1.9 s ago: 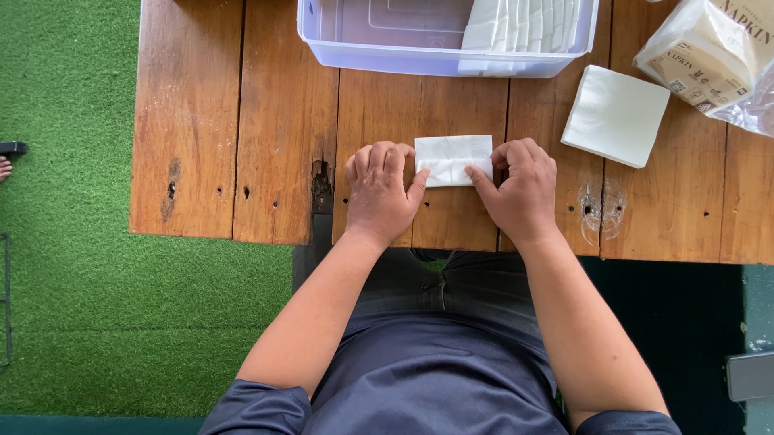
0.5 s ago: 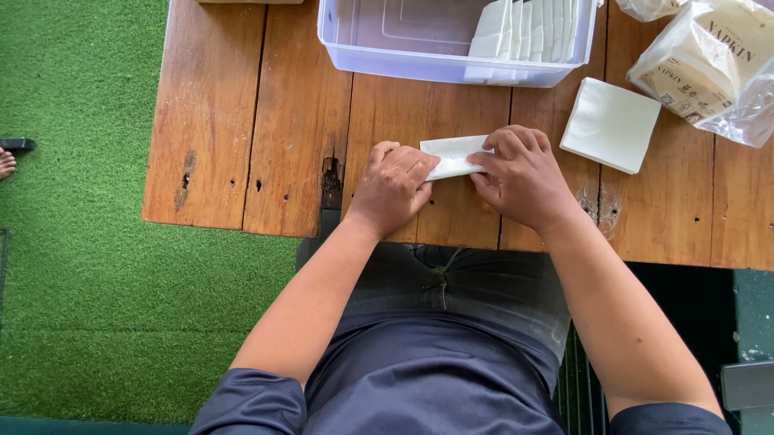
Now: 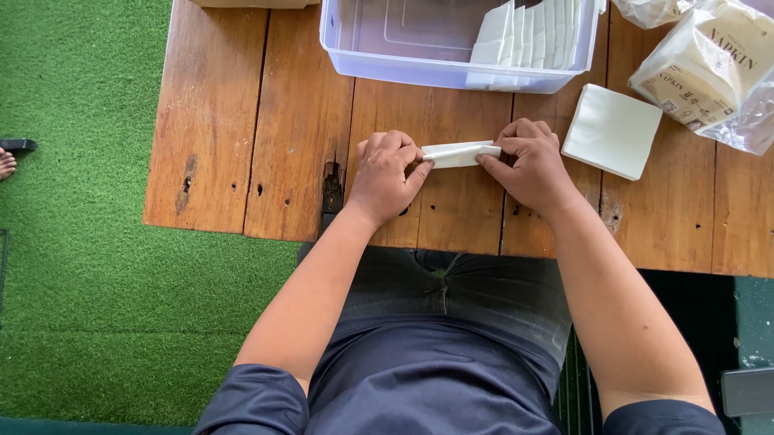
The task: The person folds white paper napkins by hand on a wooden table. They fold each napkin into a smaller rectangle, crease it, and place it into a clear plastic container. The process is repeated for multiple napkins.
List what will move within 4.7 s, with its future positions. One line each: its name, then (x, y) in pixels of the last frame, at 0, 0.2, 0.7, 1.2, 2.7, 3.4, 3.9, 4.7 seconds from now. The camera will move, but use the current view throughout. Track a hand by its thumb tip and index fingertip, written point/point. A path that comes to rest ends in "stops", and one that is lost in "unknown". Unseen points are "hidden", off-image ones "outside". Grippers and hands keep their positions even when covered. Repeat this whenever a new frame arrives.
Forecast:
left hand: (429, 165)/(419, 164) (429, 156)/(418, 163) (430, 150)/(415, 164) (429, 151)/(408, 167) (428, 150)/(410, 166) (439, 165)/(417, 148) (440, 168)/(428, 139) (435, 169)/(426, 139)
right hand: (484, 158)/(490, 158) (483, 150)/(499, 158) (489, 145)/(505, 157) (486, 148)/(505, 159) (437, 200)/(458, 135) stops

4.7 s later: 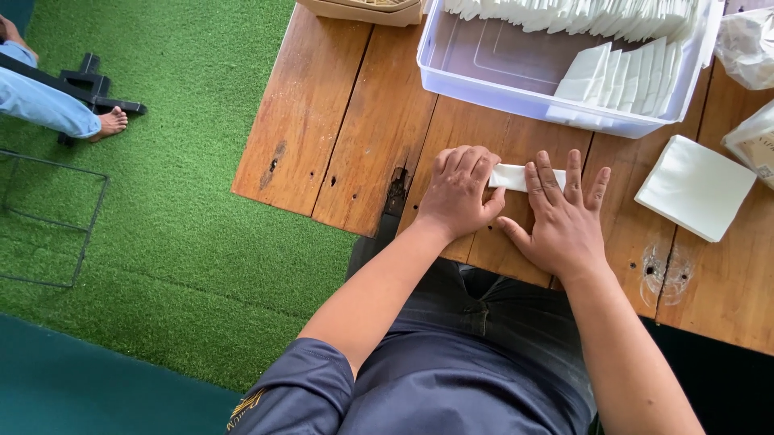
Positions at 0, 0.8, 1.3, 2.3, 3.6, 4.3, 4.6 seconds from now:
white paper napkin: (525, 179) (523, 178) (528, 179) (525, 181) (520, 202) (524, 252) (524, 247)
left hand: (500, 194)/(496, 164) (502, 196)/(497, 162) (529, 235)/(527, 172) (508, 204)/(502, 161) (515, 212)/(513, 213) (499, 254)/(496, 248) (504, 252)/(507, 254)
right hand: (497, 223)/(530, 166) (497, 224)/(528, 166) (508, 226)/(531, 163) (532, 196)/(547, 165) (519, 226)/(537, 199) (529, 258)/(544, 241) (527, 265)/(529, 251)

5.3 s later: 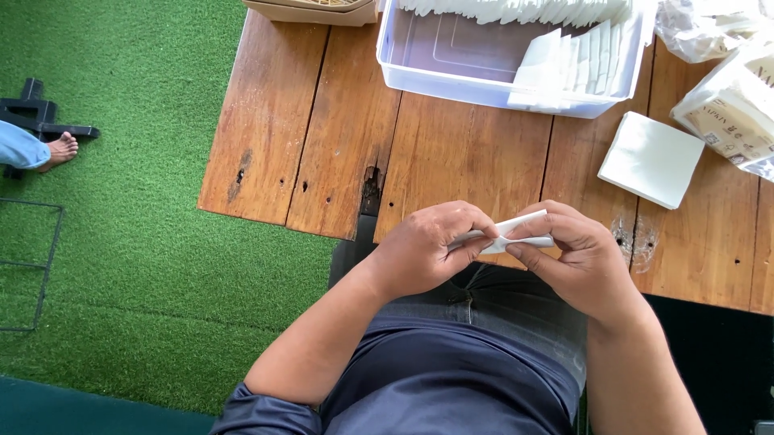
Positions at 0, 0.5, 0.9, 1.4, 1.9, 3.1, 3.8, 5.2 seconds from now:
white paper napkin: (503, 234) (508, 234) (508, 239) (511, 239) (517, 229) (509, 227) (528, 219) (514, 220)
left hand: (486, 241)/(492, 238) (491, 245)/(499, 236) (491, 249)/(499, 246) (494, 250)/(503, 245) (491, 241)/(501, 232) (492, 259)/(501, 228) (477, 233)/(497, 209) (488, 230)/(488, 221)
right hand: (507, 249)/(504, 239) (507, 252)/(508, 236) (511, 252)/(509, 243) (513, 253)/(513, 243) (523, 245)/(528, 208) (523, 236)/(527, 231) (566, 217)/(586, 166) (542, 230)/(574, 204)

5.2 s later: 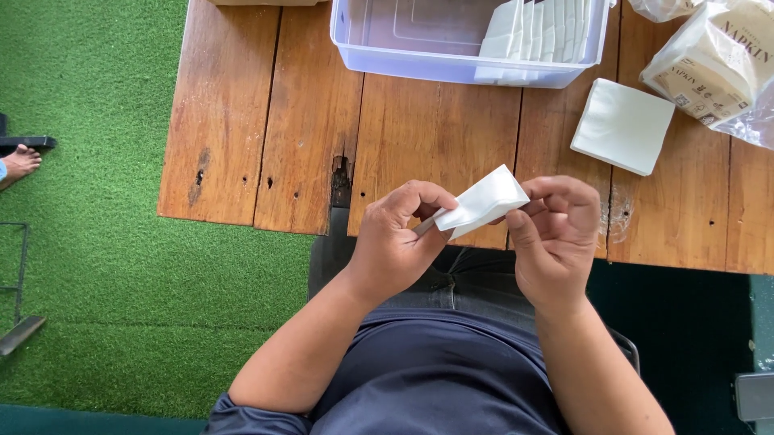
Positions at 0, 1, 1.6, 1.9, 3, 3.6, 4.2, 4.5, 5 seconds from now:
white paper napkin: (481, 203) (475, 205) (476, 210) (486, 216) (490, 214) (482, 196) (469, 206) (458, 213) (457, 220)
left hand: (456, 215)/(455, 207) (450, 217)/(452, 208) (456, 216)/(454, 210) (463, 221)/(470, 220) (453, 225)/(457, 229) (458, 223)/(455, 222) (462, 231)/(453, 218) (463, 222)/(455, 195) (462, 227)/(449, 220)
right hand: (512, 211)/(542, 181) (503, 201)/(515, 203) (496, 218)/(508, 223) (505, 207)/(545, 194) (513, 206)/(489, 187) (485, 213)/(506, 199) (483, 225)/(473, 228) (486, 234)/(474, 233) (482, 220)/(485, 226)

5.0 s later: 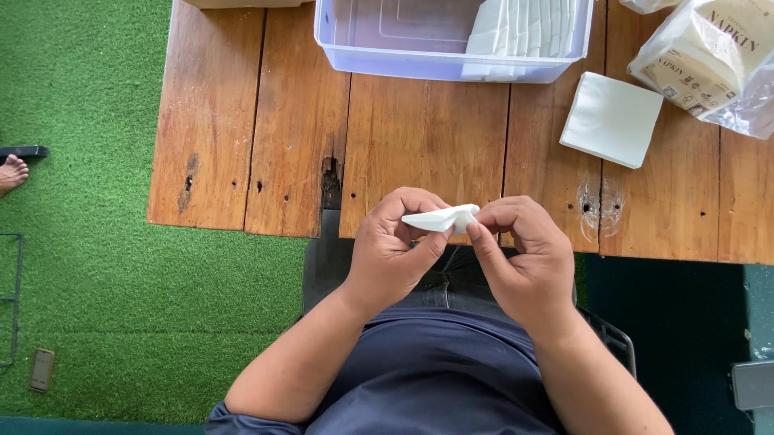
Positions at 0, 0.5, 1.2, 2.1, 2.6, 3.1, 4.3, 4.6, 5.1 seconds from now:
white paper napkin: (445, 220) (435, 225) (432, 230) (446, 227) (464, 202) (468, 46) (477, 32) (474, 26) (474, 26)
left hand: (451, 227)/(437, 220) (454, 226)/(446, 207) (457, 229)/(433, 208) (456, 238)/(439, 206) (471, 213)/(458, 185) (468, 46)/(452, 27) (481, 34)/(491, 6) (453, 38)/(467, 10) (399, 165)/(400, 159)
right hand: (470, 220)/(473, 226) (459, 230)/(466, 240) (457, 237)/(463, 242) (465, 231)/(463, 225) (478, 215)/(477, 224) (519, 187)/(515, 189) (524, 191)/(519, 199) (522, 188)/(517, 194) (587, 153)/(594, 128)

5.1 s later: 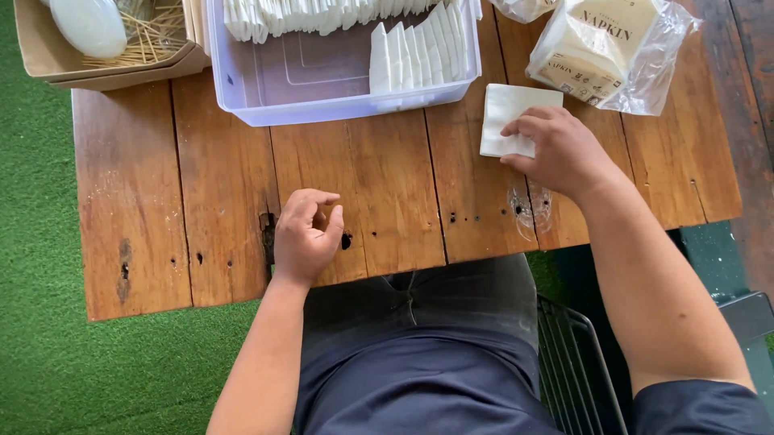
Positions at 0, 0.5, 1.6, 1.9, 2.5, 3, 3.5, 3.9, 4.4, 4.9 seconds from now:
white paper napkin: (520, 120) (516, 119) (550, 88) (539, 99) (458, 232) (373, 162) (369, 161) (364, 173) (383, 199) (397, 216)
left hand: (336, 207)/(336, 201) (336, 211)/(337, 210) (334, 212)/(337, 210) (335, 212)/(338, 211) (334, 212)/(335, 210) (331, 209)/(334, 202) (404, 254)/(389, 197) (384, 239)/(362, 208) (369, 213)/(366, 206) (371, 188)/(370, 190)
right hand: (509, 159)/(509, 135) (507, 144)/(513, 149) (628, 57)/(627, 59) (623, 105)/(638, 100) (490, 184)/(496, 178) (389, 155)/(402, 156) (393, 168)/(400, 164) (381, 175)/(385, 179) (410, 196)/(412, 182) (433, 159)/(435, 150)

